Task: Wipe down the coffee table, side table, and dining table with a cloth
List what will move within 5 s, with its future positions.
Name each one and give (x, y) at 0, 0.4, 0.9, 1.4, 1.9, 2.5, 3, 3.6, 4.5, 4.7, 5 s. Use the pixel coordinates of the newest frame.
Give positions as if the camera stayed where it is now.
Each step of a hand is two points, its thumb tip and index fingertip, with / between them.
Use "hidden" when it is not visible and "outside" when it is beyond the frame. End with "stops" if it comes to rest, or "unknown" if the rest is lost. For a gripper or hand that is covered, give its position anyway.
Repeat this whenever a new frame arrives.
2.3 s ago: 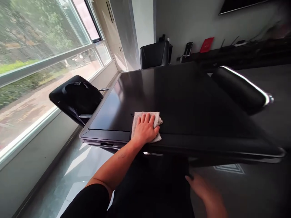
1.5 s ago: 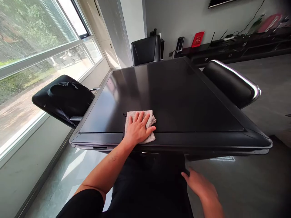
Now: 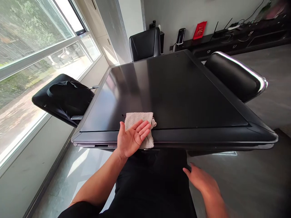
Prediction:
beige cleaning cloth: (140, 129) (140, 129) (139, 129) (154, 128) (181, 128) (182, 128) (164, 134) (134, 137) (164, 133) (172, 133) (188, 133)
left hand: (122, 119)/(143, 119) (143, 129)/(141, 110) (156, 136)/(152, 118) (174, 134)/(167, 116) (209, 139)/(201, 117) (210, 143)/(201, 119) (185, 155)/(183, 128) (147, 153)/(147, 136) (181, 150)/(181, 126) (190, 149)/(189, 126) (209, 149)/(207, 125)

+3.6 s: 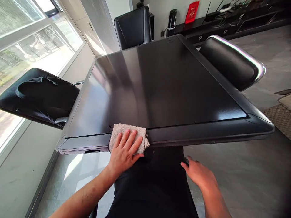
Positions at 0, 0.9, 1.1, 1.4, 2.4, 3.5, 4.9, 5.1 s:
beige cleaning cloth: (129, 139) (161, 132) (169, 131) (186, 130) (187, 129) (241, 105) hidden (75, 122)
left hand: (143, 155)/(142, 136) (179, 149)/(178, 123) (189, 148)/(187, 122) (209, 146)/(206, 120) (205, 148)/(208, 122) outside/(248, 93) unknown

